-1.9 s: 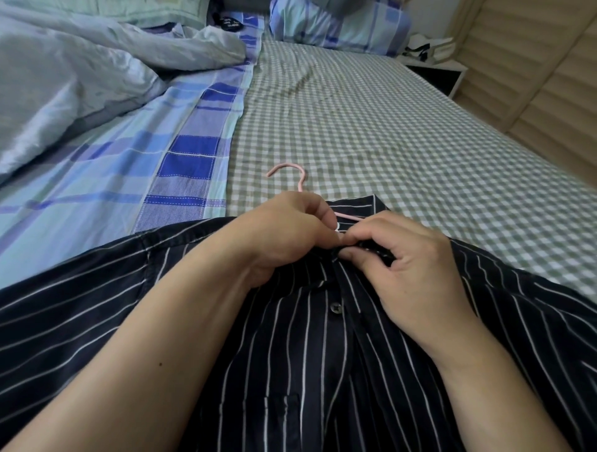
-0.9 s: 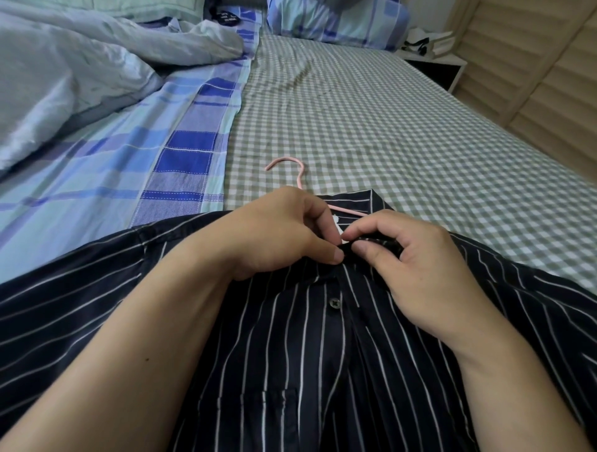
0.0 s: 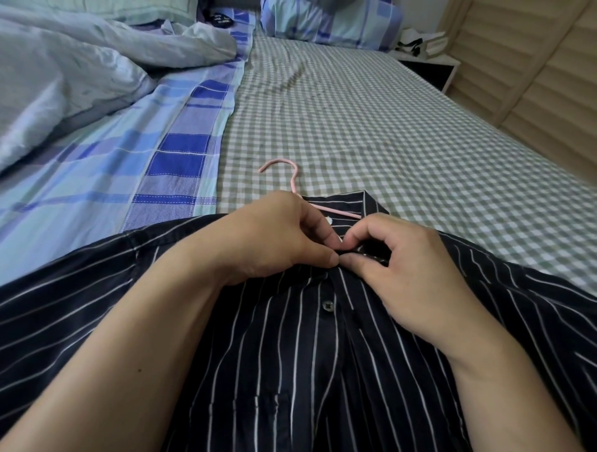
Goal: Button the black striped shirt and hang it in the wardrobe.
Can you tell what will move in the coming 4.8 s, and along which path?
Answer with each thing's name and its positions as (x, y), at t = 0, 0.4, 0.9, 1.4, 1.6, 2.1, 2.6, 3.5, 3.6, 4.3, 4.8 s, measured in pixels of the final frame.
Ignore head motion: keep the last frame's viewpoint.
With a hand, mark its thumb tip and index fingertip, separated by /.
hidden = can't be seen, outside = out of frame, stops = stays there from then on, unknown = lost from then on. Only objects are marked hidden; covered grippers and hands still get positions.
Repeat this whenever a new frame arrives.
left hand: (344, 261)/(341, 256) (330, 253)/(336, 253) (337, 250)/(337, 245) (327, 260)/(331, 244) (329, 262)/(338, 245) (332, 256)/(326, 250) (327, 263)/(327, 254) (327, 265)/(331, 244) (330, 261)/(334, 238) (331, 260)/(336, 232) (336, 254)/(323, 227)
right hand: (334, 258)/(337, 250) (339, 262)/(341, 253) (338, 260)/(329, 252) (335, 258)/(333, 250) (341, 250)/(339, 242) (334, 254)/(336, 249) (332, 254)/(333, 250) (346, 247)/(338, 242) (347, 244)/(335, 240) (347, 242)/(350, 234) (336, 262)/(339, 260)

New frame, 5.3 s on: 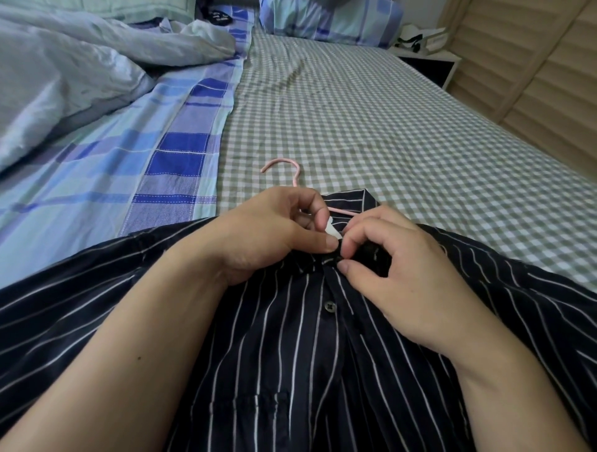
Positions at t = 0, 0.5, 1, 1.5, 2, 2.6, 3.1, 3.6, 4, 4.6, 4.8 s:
black striped shirt: (323, 354) (334, 382) outside outside outside outside hidden outside outside outside outside
left hand: (338, 251)/(326, 231) (338, 249)/(333, 221) outside unknown
right hand: (336, 266)/(340, 263) (357, 262)/(342, 220) outside outside outside outside unknown

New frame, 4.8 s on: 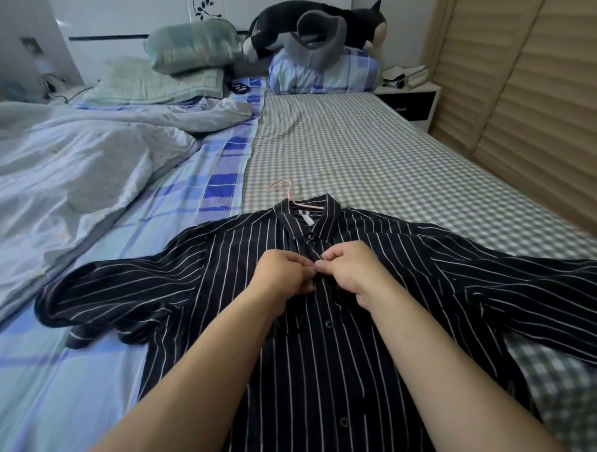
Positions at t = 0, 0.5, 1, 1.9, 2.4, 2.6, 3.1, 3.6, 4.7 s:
black striped shirt: (328, 326) (327, 325) (327, 327) (324, 359) (333, 351) (335, 348) (333, 352) stops
left hand: (309, 273)/(314, 274) (310, 274)/(310, 271) (308, 268)/(304, 264) (294, 344)/(308, 335) (327, 324)/(331, 312) (324, 321)/(327, 321) (327, 329)/(329, 329) (326, 330)/(326, 329) (317, 320)/(318, 318)
right hand: (314, 264)/(316, 268) (318, 272)/(317, 267) (325, 272)/(314, 268) (319, 332)/(338, 320) (344, 330)/(345, 337) (344, 331)/(345, 337) (341, 320)/(339, 319) (336, 325)/(335, 322) (347, 315)/(337, 314)

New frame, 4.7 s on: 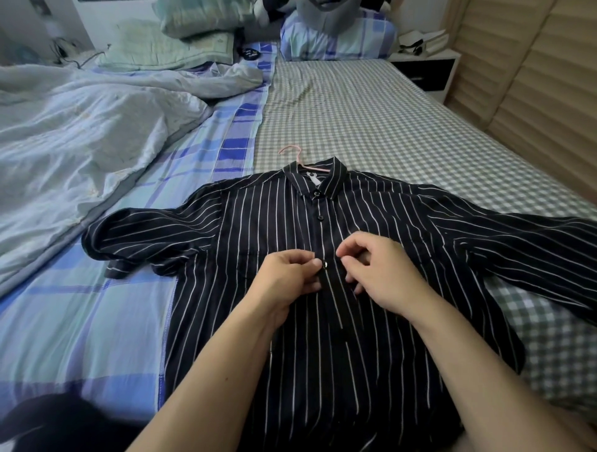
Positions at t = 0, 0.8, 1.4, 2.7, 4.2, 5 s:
black striped shirt: (331, 289) (329, 289) (330, 287) (325, 297) stops
left hand: (320, 264)/(321, 261) (314, 267)/(306, 260) (315, 271)/(322, 262) (334, 346)/(326, 352) (329, 341)/(330, 342) (324, 341)/(316, 331)
right hand: (346, 258)/(337, 256) (326, 275)/(325, 273) (351, 264)/(334, 253) (345, 343)/(344, 333) (331, 352)/(335, 344) (341, 351)/(334, 340)

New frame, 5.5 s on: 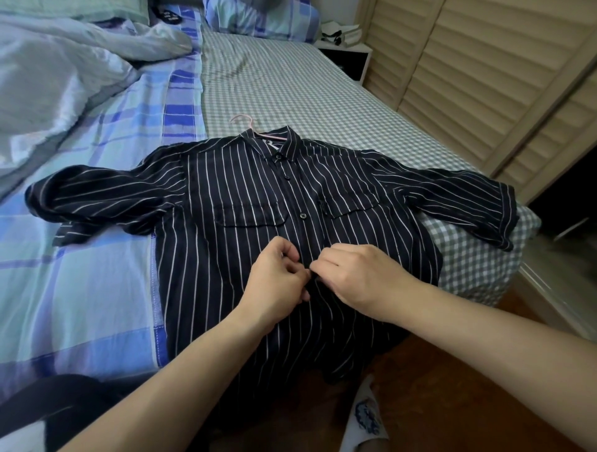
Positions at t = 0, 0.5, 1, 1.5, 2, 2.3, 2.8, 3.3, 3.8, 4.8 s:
black striped shirt: (302, 238) (302, 238) (305, 229) (290, 183) (277, 175) (281, 168) (285, 180) (317, 212) (320, 220) (316, 227)
pink clothes hanger: (252, 129) (252, 129) (252, 129) (265, 87) (261, 107) stops
left hand: (301, 272)/(296, 261) (311, 270)/(302, 261) (258, 181)/(265, 183) (181, 127)/(184, 122) (179, 123)/(180, 121) (247, 106)/(239, 107) (252, 130)/(247, 119) (326, 273)/(305, 217) (326, 331)/(333, 285) (339, 306)/(338, 322)
right hand: (325, 268)/(325, 274) (319, 271)/(323, 277) (331, 151)/(324, 150) (323, 99)/(327, 111) (317, 122)/(315, 118) (288, 127)/(297, 119) (293, 138)/(293, 123) (322, 252)/(335, 202) (397, 249)/(394, 269) (470, 279)/(474, 282)

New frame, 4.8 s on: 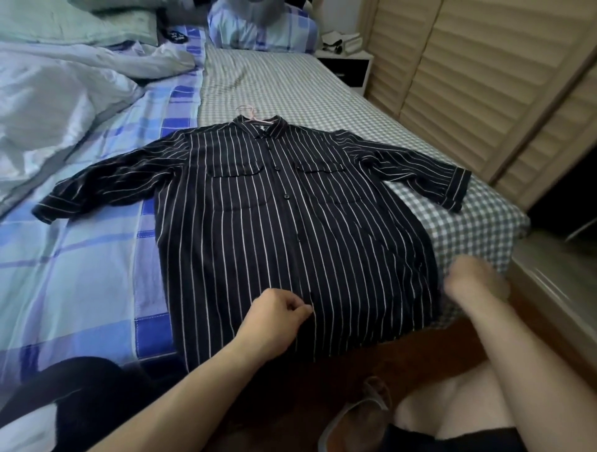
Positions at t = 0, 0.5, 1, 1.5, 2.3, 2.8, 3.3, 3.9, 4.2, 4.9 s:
black striped shirt: (294, 228) (291, 221) (292, 215) (292, 217) (292, 218) (292, 218) (290, 216) (288, 217) (286, 218) (294, 224)
left hand: (312, 302)/(310, 318) (267, 234)/(278, 232) (296, 233)/(298, 227) (294, 237)/(295, 238) (295, 240)/(296, 239) (295, 239)/(296, 239) (292, 229)/(292, 238) (287, 237)/(279, 229) (283, 240)/(275, 231) (265, 286)/(274, 289)
right hand: (451, 278)/(455, 280) (290, 249)/(302, 238) (300, 239)/(308, 239) (300, 241)/(310, 248) (304, 240)/(302, 235) (303, 243)/(301, 237) (306, 246)/(295, 234) (297, 234)/(294, 233) (295, 239)/(298, 240) (297, 296)/(320, 287)

